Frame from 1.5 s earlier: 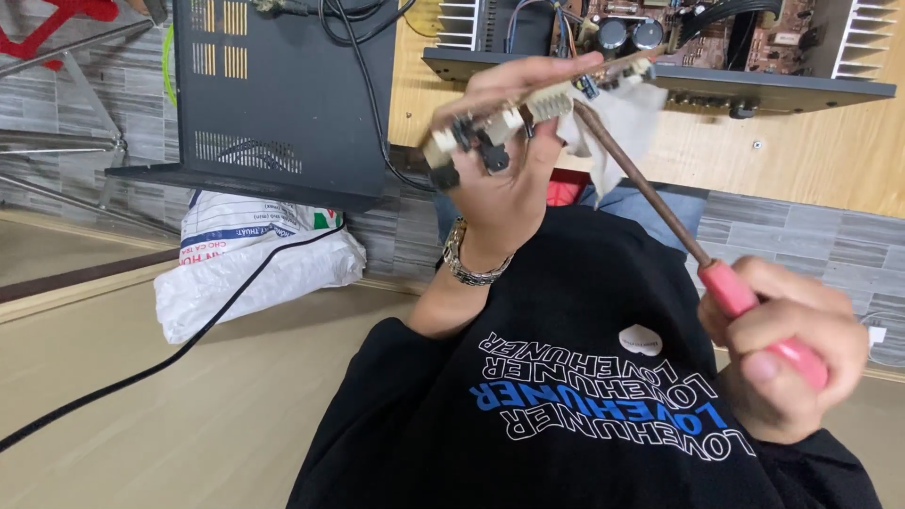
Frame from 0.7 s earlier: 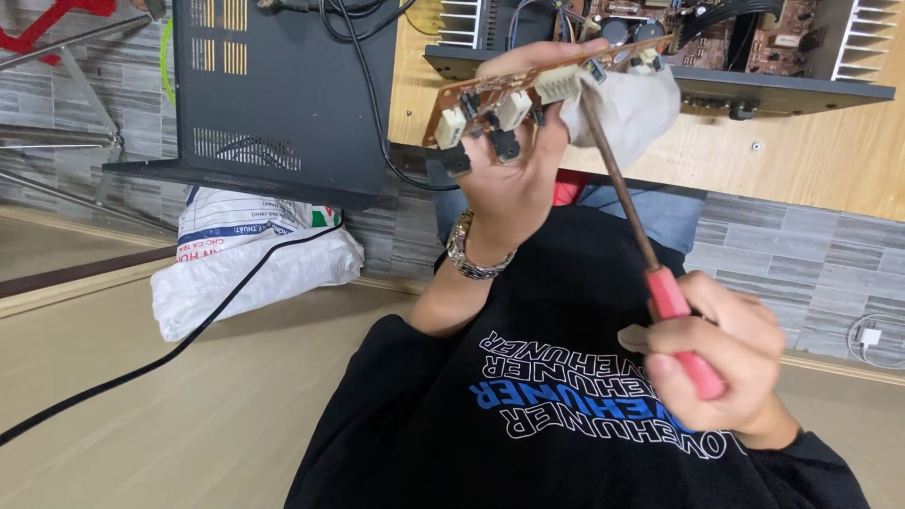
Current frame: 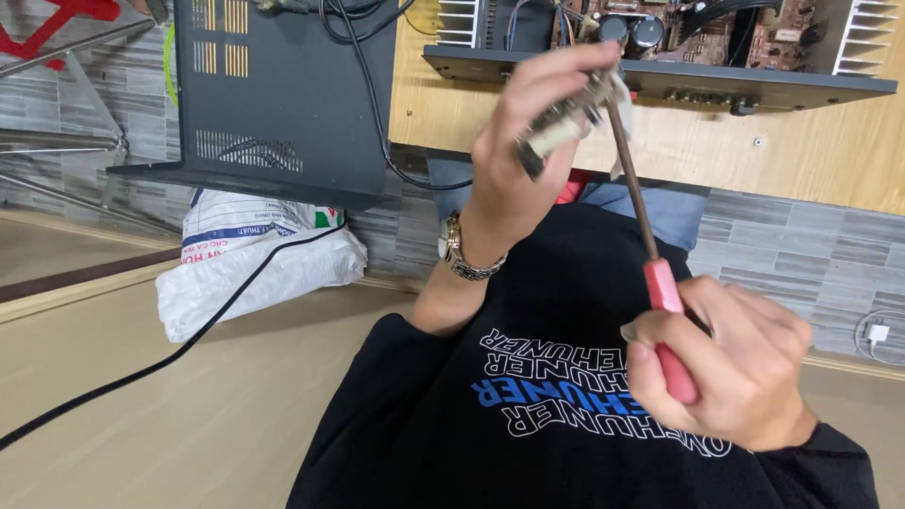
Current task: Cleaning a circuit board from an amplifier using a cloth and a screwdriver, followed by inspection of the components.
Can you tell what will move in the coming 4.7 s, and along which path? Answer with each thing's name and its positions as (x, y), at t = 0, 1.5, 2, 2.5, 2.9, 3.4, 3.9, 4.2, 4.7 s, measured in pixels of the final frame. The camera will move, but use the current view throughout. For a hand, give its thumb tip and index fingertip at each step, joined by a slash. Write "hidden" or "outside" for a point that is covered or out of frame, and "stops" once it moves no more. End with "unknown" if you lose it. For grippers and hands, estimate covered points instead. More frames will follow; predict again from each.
brown circuit board: (570, 116) (554, 104) (590, 95) (564, 103) (582, 111) (586, 124) (588, 121) (575, 116) (579, 120)
red-handled screwdriver: (649, 246) (768, 192) (703, 209) (715, 224) (716, 220) (716, 209) (683, 205) (663, 194) (655, 200)
white cleaning cloth: (622, 107) (767, 36) (680, 93) (643, 64) (644, 64) (654, 102) (658, 117) (644, 109) (647, 113)
left hand: (600, 106)/(581, 78) (578, 105)/(560, 50) (637, 123)/(619, 76) (583, 102)/(567, 44) (605, 117)/(594, 59) (606, 115)/(613, 64) (621, 144)/(595, 67) (609, 134)/(586, 66) (610, 143)/(583, 67)
right hand: (644, 324)/(647, 331) (713, 285)/(724, 278) (684, 311)/(694, 299) (726, 324)/(725, 314) (744, 311)/(737, 308) (782, 285)/(776, 295) (684, 232)/(751, 171) (659, 219)/(674, 163) (646, 220)/(700, 151)

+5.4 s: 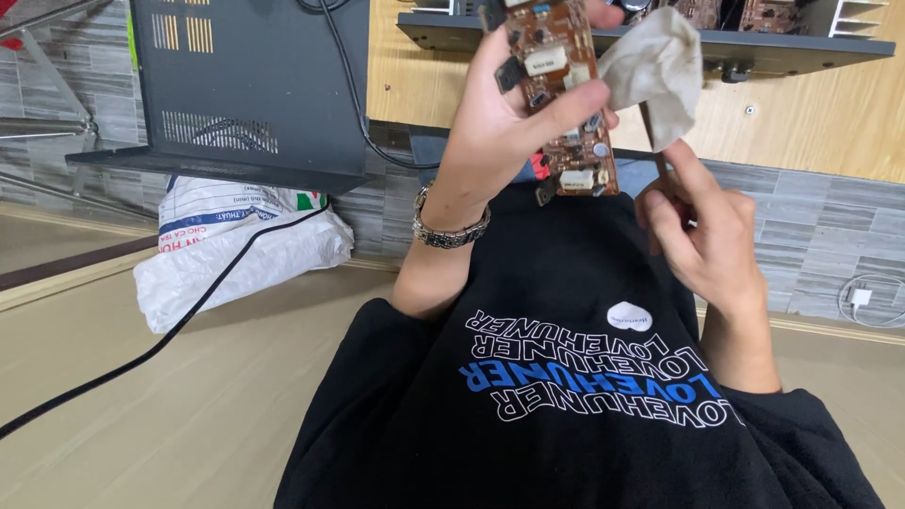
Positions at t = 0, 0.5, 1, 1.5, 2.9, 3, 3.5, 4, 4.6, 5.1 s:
brown circuit board: (563, 88) (543, 53) (551, 51) (557, 57) (579, 61) (578, 61) (554, 64) (558, 100) (548, 89) (538, 85)
red-handled screwdriver: (662, 167) (655, 181) (695, 167) (671, 182) (654, 164) (653, 174) (641, 177) (598, 218) (577, 220) (570, 223)
white cleaning cloth: (658, 73) (641, 94) (702, 64) (644, 94) (604, 90) (599, 106) (577, 116) (577, 146) (580, 134) (574, 122)
left hand: (602, 99)/(586, 12) (500, 34)/(525, 0) (496, 26)/outside (503, 39)/outside (576, 135)/(585, 21) (569, 127)/(584, 14) (501, 129)/(548, 43) (484, 165)/(579, 61) (498, 132)/(554, 46) (505, 134)/(529, 45)
right hand: (655, 198)/(662, 136) (649, 213)/(648, 144) (677, 203)/(707, 120) (670, 210)/(661, 143) (685, 186)/(697, 179) (684, 190)/(693, 174) (648, 198)/(662, 196) (609, 240)/(608, 247) (583, 246)/(572, 243) (584, 244)/(567, 247)

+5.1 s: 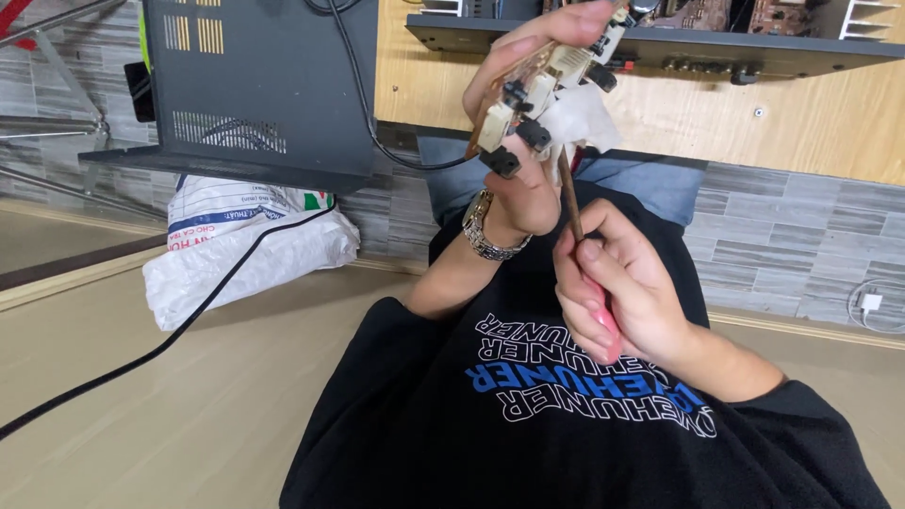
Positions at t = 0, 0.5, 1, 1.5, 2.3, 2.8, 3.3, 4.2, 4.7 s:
brown circuit board: (544, 85) (537, 73) (537, 70) (542, 71) (524, 101) (528, 115) (523, 126) (523, 83) (525, 81)
red-handled screwdriver: (575, 223) (609, 224) (620, 165) (624, 165) (600, 181) (600, 193) (595, 199) (633, 206) (636, 206)
white cleaning cloth: (580, 122) (596, 140) (583, 127) (578, 128) (587, 133) (589, 139) (582, 144) (594, 153) (608, 142)
left hand: (511, 133)/(535, 45) (455, 123)/(507, 68) (455, 138)/(511, 65) (460, 136)/(530, 70) (479, 144)/(522, 51) (503, 184)/(522, 75) (491, 184)/(511, 92) (453, 137)/(499, 38) (481, 124)/(501, 38)
right hand: (589, 245)/(572, 247) (616, 253)/(599, 246) (643, 194)/(626, 153) (636, 176)/(624, 140) (613, 213)/(612, 184) (609, 220)/(611, 190) (605, 225)/(604, 194) (636, 230)/(638, 199) (642, 228)/(635, 194)

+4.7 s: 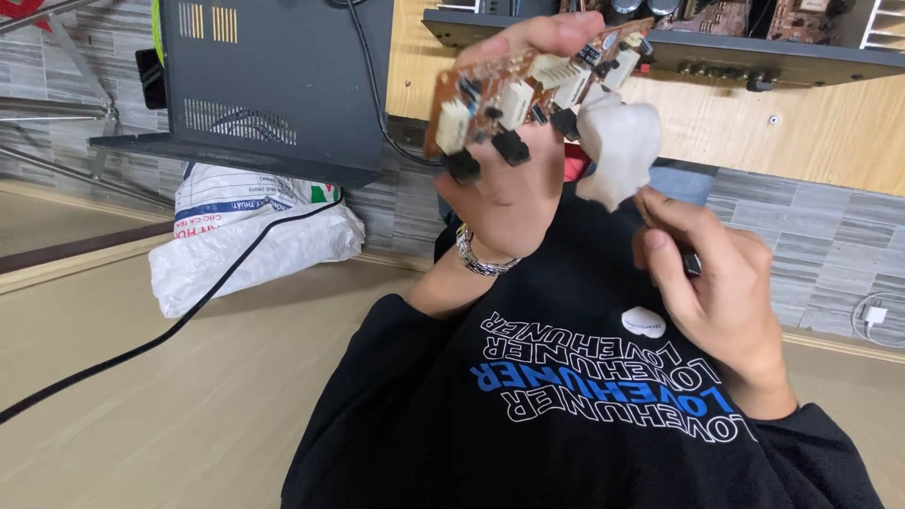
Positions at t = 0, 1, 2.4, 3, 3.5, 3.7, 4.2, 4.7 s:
brown circuit board: (540, 85) (558, 135) (555, 135) (561, 126) (546, 59) (533, 58) (536, 56) (547, 61)
red-handled screwdriver: (645, 212) (618, 223) (632, 218) (673, 213) (703, 209) (747, 236) (681, 186) (682, 171)
white cleaning cloth: (619, 147) (606, 132) (611, 127) (612, 126) (649, 135) (666, 151) (640, 135) (643, 141)
left hand: (495, 127)/(518, 41) (533, 256)/(560, 125) (546, 205)/(553, 113) (543, 216)/(570, 92) (572, 104)/(494, 53) (485, 113)/(489, 82) (411, 104)/(470, 71) (594, 125)/(497, 20)
right hand: (651, 235)/(645, 200) (630, 245)/(611, 184) (639, 235)/(622, 173) (644, 235)/(620, 183) (713, 250)/(716, 209) (760, 265)/(764, 229) (700, 216)/(686, 176) (699, 210)/(668, 175)

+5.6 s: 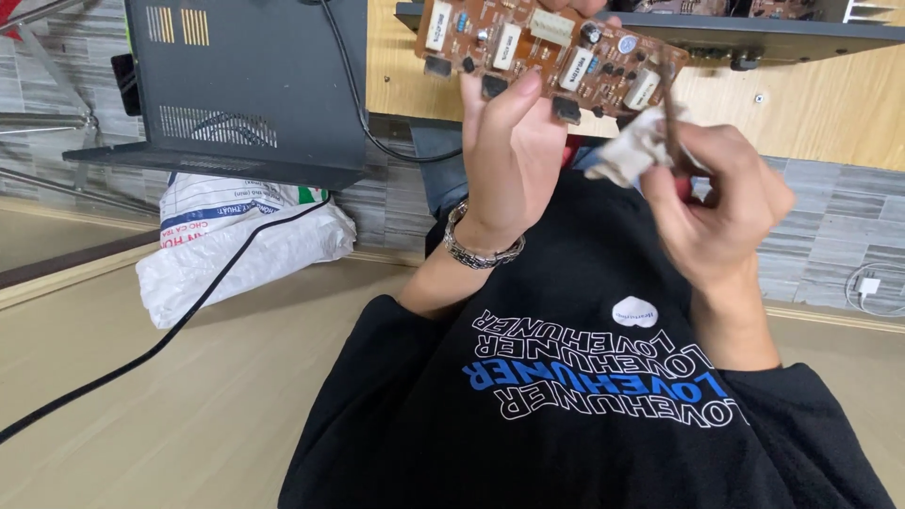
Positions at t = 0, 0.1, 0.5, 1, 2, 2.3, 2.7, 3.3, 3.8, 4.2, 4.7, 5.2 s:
brown circuit board: (549, 51) (544, 52) (573, 60) (583, 70) (597, 95) (598, 100) (601, 58) (597, 62) (599, 69) (595, 71) (565, 86) (574, 127)
red-handled screwdriver: (670, 127) (719, 135) (667, 132) (667, 130) (716, 132) (726, 137) (701, 114) (680, 137) (651, 152) (751, 137) (712, 196) (684, 171)
white cleaning cloth: (633, 147) (668, 162) (616, 154) (631, 161) (670, 157) (651, 158) (643, 132) (640, 150) (639, 154) (641, 159) (623, 130) (620, 146)
left hand: (539, 92)/(511, 13) (535, 98)/(500, 8) (590, 153)/(542, 53) (632, 156)/(585, 23) (655, 179)/(656, 120) (668, 186)/(622, 35) (611, 115)/(590, 14) (540, 119)/(568, 37) (534, 107)/(573, 27) (616, 168)/(563, 38) (614, 154)/(612, 146) (633, 149)/(604, 62)
right hand: (656, 152)/(677, 131) (680, 163)/(699, 142) (637, 148)/(651, 122) (661, 146)/(649, 115) (661, 170)/(662, 144) (657, 161)/(676, 143) (647, 137)/(666, 123) (626, 136)/(655, 121) (622, 136)/(645, 128) (622, 218)/(681, 117) (754, 224)/(731, 177) (739, 201)/(708, 156)

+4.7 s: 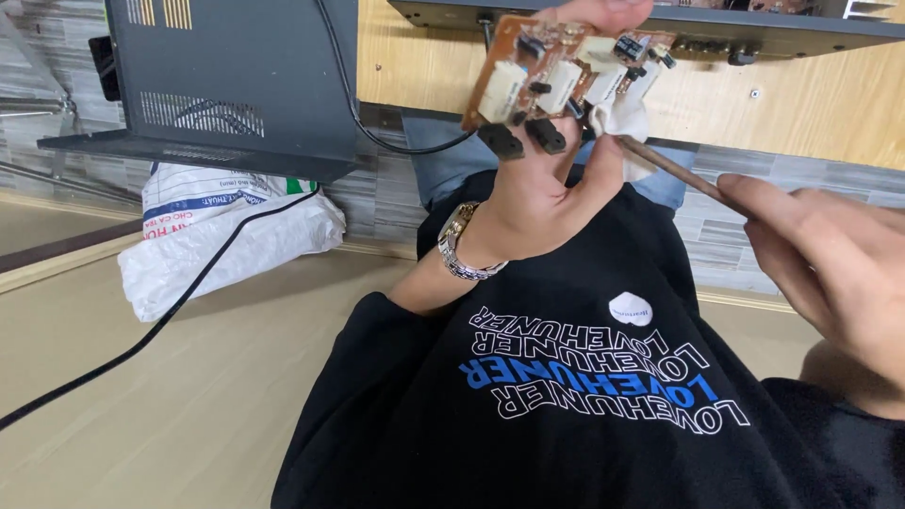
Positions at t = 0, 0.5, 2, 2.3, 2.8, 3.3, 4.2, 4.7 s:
brown circuit board: (566, 78) (576, 121) (526, 64) (519, 60) (541, 64) (533, 53) (536, 64) (511, 59)
red-handled screwdriver: (714, 192) (686, 167) (662, 138) (667, 155) (646, 150) (630, 141) (626, 151) (630, 144)
white cleaning cloth: (625, 124) (622, 141) (589, 111) (588, 112) (595, 117) (585, 111) (584, 117) (575, 108)
left hand: (616, 149)/(614, 141) (636, 144)/(609, 53) (464, 122)/(506, 40) (442, 114)/(510, 70) (504, 111)/(522, 27) (496, 96)/(527, 12) (518, 109)/(535, 38) (478, 108)/(503, 44)
right hand: (757, 221)/(735, 173) (742, 197)/(711, 151) (703, 171)/(691, 134) (696, 187)/(687, 162) (699, 177)/(676, 145) (675, 161)/(649, 136) (656, 166)/(650, 158) (682, 167)/(654, 146)

